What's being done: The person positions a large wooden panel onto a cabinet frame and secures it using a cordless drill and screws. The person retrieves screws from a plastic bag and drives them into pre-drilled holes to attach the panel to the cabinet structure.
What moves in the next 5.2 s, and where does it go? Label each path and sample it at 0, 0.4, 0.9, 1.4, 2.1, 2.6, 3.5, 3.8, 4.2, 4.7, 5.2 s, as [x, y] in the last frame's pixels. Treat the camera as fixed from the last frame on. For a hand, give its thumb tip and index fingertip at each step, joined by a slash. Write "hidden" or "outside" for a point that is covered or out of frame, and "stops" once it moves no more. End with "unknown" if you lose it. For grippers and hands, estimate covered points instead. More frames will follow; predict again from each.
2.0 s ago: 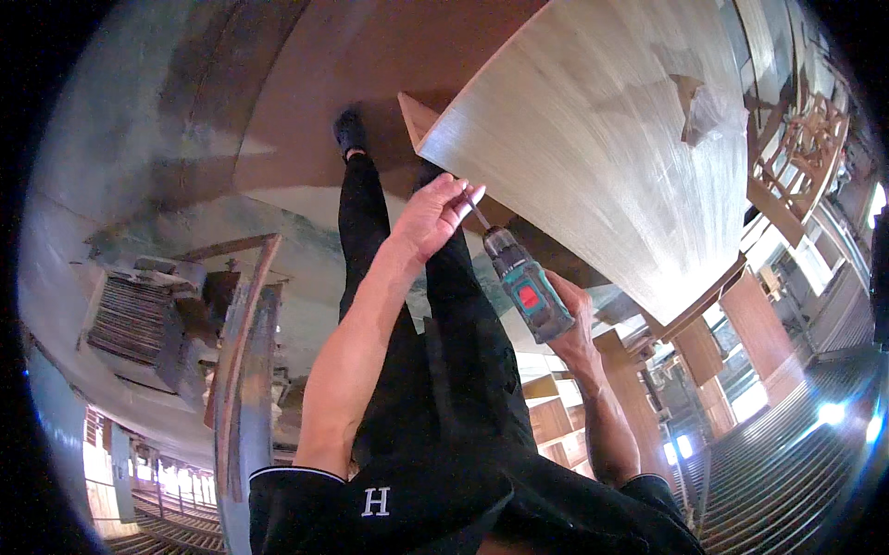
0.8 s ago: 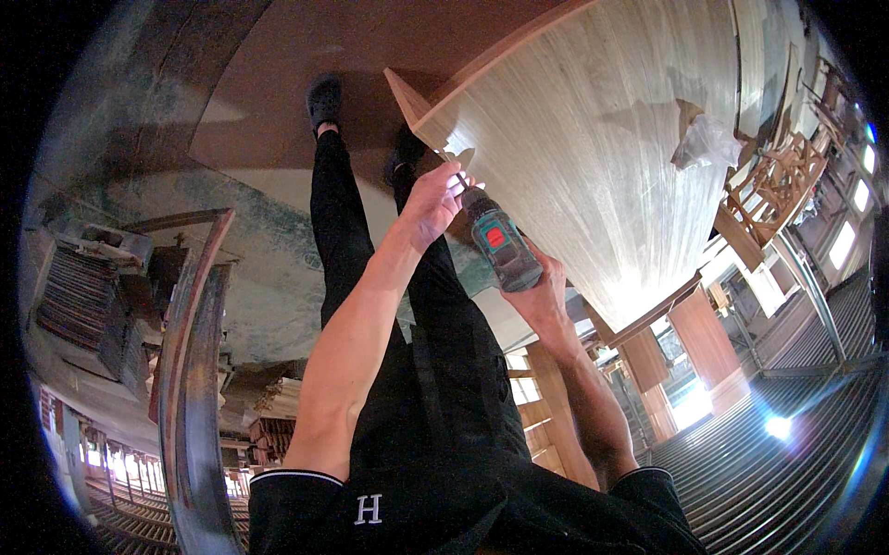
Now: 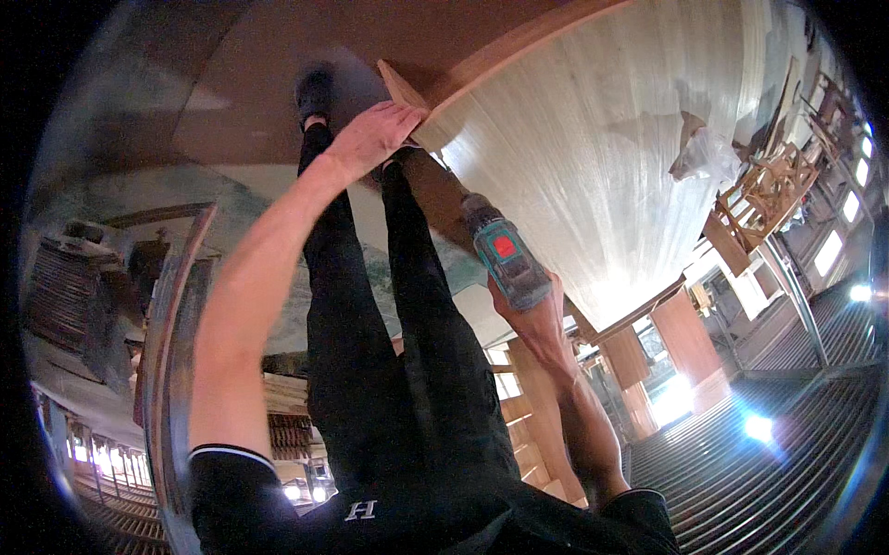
teal cordless drill: [507, 255] [509, 269] [514, 272] [513, 271] [494, 268] [491, 269] [488, 259] [484, 260] [480, 259] [467, 256] [429, 254]
large wooden panel: [583, 173] [577, 165] [572, 160] [572, 156] [580, 158] [584, 162] [589, 159] [585, 159] [602, 163] [615, 159] [633, 199]
left hand: [406, 134]/[422, 113] [410, 137]/[425, 118] [409, 129]/[426, 114] [410, 141]/[426, 142] [415, 127]/[426, 128] [410, 124]/[424, 125] [410, 127]/[422, 125] [410, 128]/[423, 127] [410, 133]/[422, 132] [397, 127]/[410, 124] [377, 117]/[388, 135]
right hand: [495, 287]/[505, 259] [497, 294]/[506, 261] [503, 295]/[506, 264] [501, 296]/[510, 270] [493, 295]/[505, 272] [495, 291]/[505, 272] [488, 282]/[507, 270] [487, 281]/[507, 269] [486, 280]/[504, 263] [481, 279]/[495, 249] [452, 272]/[466, 262]

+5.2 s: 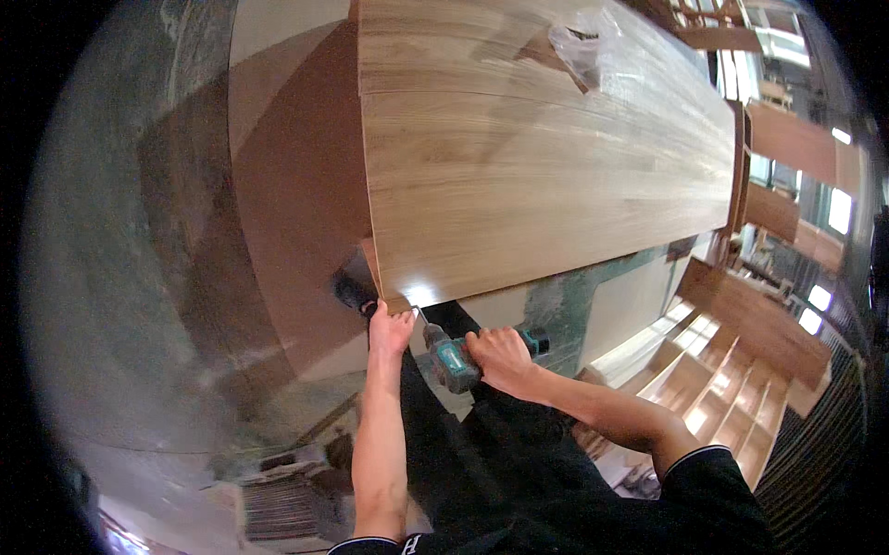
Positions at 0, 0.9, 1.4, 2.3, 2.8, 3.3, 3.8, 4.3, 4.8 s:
teal cordless drill: [453, 361] [440, 374] [409, 380] [377, 383] [376, 387] [393, 381] [382, 370] [399, 376] [396, 368]
large wooden panel: [556, 173] [535, 170] [539, 169] [536, 179] [531, 179] [501, 186] [442, 175] [463, 191] [456, 198]
small metal screw: [415, 308] [415, 307] [405, 313] [398, 321] [396, 323] [404, 317] [406, 302] stops
left hand: [378, 298]/[398, 296] [371, 97]/[363, 113] [361, 102]/[347, 115] [355, 78]/[352, 103] [353, 79]/[348, 105] [347, 77]/[345, 94] [336, 48]/[332, 61] [337, 109]/[329, 114] [359, 278]/[360, 286]
right hand: [478, 357]/[480, 346] [465, 363]/[470, 359] [407, 403]/[421, 387] [377, 402]/[395, 399] [368, 405]/[393, 393] [387, 402]/[405, 394] [398, 386]/[408, 383] [413, 398]/[422, 385] [415, 389]/[425, 380]

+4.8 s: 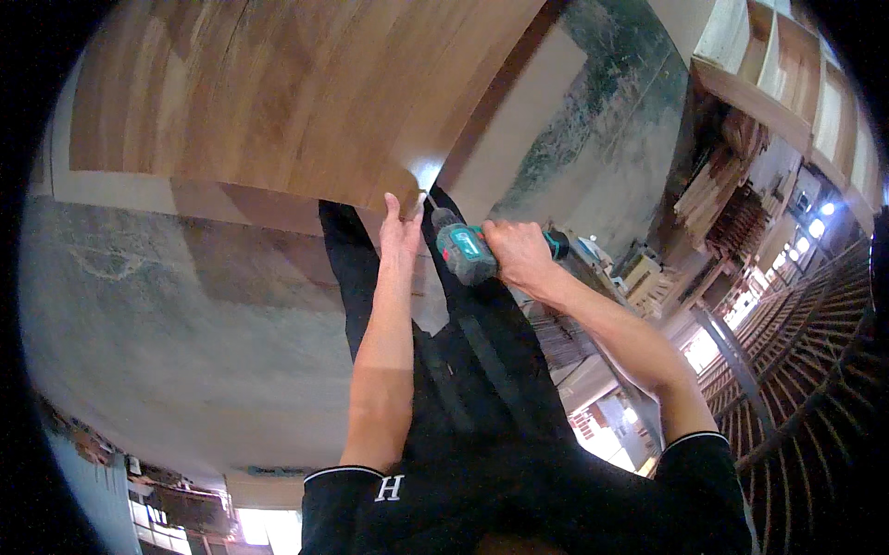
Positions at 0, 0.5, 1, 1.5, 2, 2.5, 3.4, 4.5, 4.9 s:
teal cordless drill: [463, 250] [468, 247] [473, 248] [470, 249] [473, 253] [471, 250] [470, 245] [438, 376] [438, 352]
large wooden panel: [368, 62] [354, 68] [367, 74] [371, 74] [376, 68] [380, 74] outside stops
left hand: [384, 195]/[398, 190] [389, 196]/[390, 193] [375, 189]/[388, 184] [376, 190]/[391, 184] [379, 190]/[393, 185] [377, 191]/[394, 187] [339, 187]/[339, 207] outside outside
right hand: [494, 252]/[497, 237] [495, 248]/[499, 231] [490, 270]/[495, 240] [487, 269]/[478, 221] [489, 263]/[500, 242] [488, 255]/[497, 235] [499, 238]/[496, 226] [445, 392]/[452, 380] [444, 369]/[452, 359]

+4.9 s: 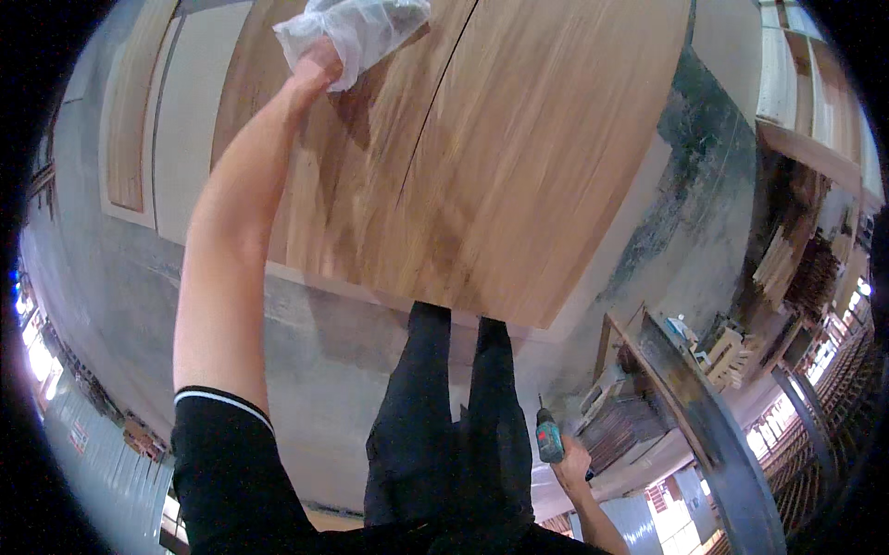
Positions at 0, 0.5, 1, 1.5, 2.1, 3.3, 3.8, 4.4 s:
teal cordless drill: [549, 437] [583, 412] [671, 341] [718, 293] [783, 165] hidden hidden hidden
clear plastic bag of screws: [351, 33] [366, 56] [430, 73] [393, 65] outside hidden hidden hidden
left hand: [346, 55]/[346, 44] [404, 89]/[401, 79] [454, 73]/[452, 69] [406, 55]/[412, 53] outside unknown
right hand: [552, 451]/[559, 443] [583, 433]/[590, 415] [668, 358]/[671, 347] [721, 308]/[720, 304] [787, 170]/[784, 176] unknown

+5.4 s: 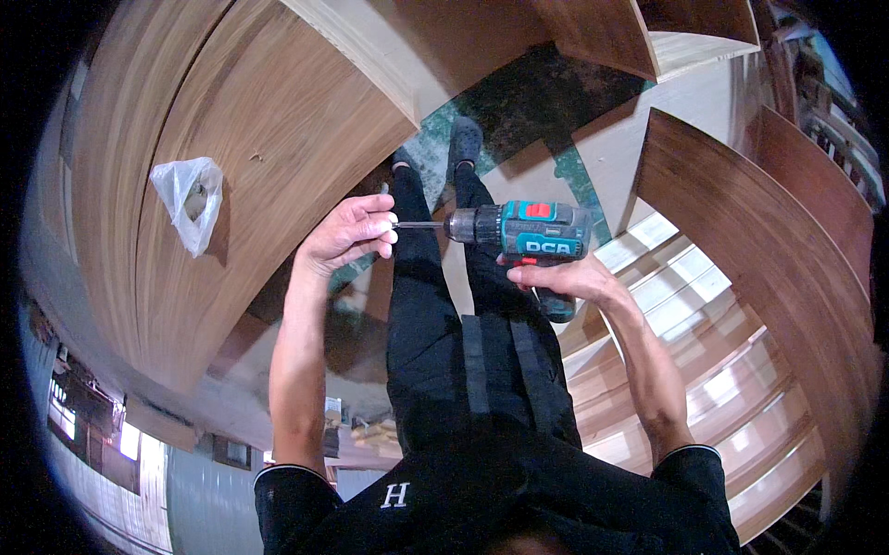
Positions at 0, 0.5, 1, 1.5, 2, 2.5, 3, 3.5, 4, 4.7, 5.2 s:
teal cordless drill: [532, 232] [444, 238] [433, 233] [429, 233] [413, 246] [409, 243] [388, 237] [351, 228] stops
small metal screw: [389, 225] [405, 150] [400, 147] [396, 146] [378, 165] [379, 166] [378, 160] hidden hidden hidden hidden
left hand: [383, 218]/[394, 202] [405, 153]/[421, 156] [400, 150]/[412, 151] [398, 153]/[411, 154] [382, 170]/[396, 169] [383, 168]/[398, 171] [353, 146]/[348, 140] [409, 135]/[403, 115] [410, 132]/[401, 120] stops
right hand: [513, 276]/[513, 260] [465, 255]/[471, 225] [456, 248]/[463, 222] [451, 248]/[458, 221] [442, 255]/[445, 236] [438, 260]/[444, 237] [421, 261]/[430, 240] [388, 244]/[395, 234] [389, 247]/[398, 235] [383, 248]/[385, 240] [387, 244]/[390, 240]

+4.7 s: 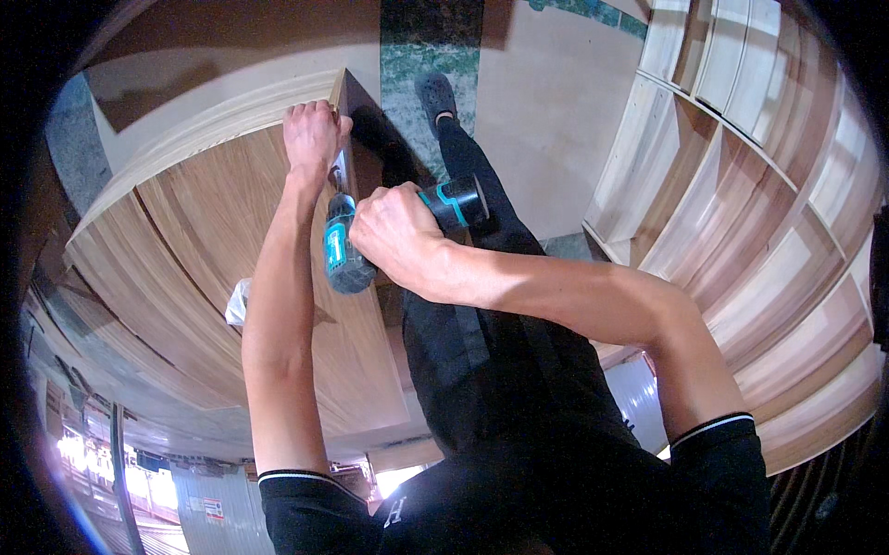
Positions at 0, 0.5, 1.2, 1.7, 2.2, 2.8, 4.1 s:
teal cordless drill: [346, 246] [351, 244] [349, 242] [349, 236] [350, 232] [366, 220] hidden
small metal screw: [266, 250] [266, 250] [266, 250] [266, 250] [266, 250] [266, 250] [88, 212]
left hand: [341, 117]/[326, 117] [343, 119]/[329, 118] [347, 116]/[334, 112] [349, 116]/[335, 110] [334, 119]/[320, 106] [279, 246]/[294, 241] [120, 199]/[119, 194]
right hand: [389, 233]/[388, 224] [390, 226]/[392, 221] [385, 222]/[390, 215] [385, 218]/[389, 209] [385, 214]/[388, 205] [385, 189]/[382, 181] unknown

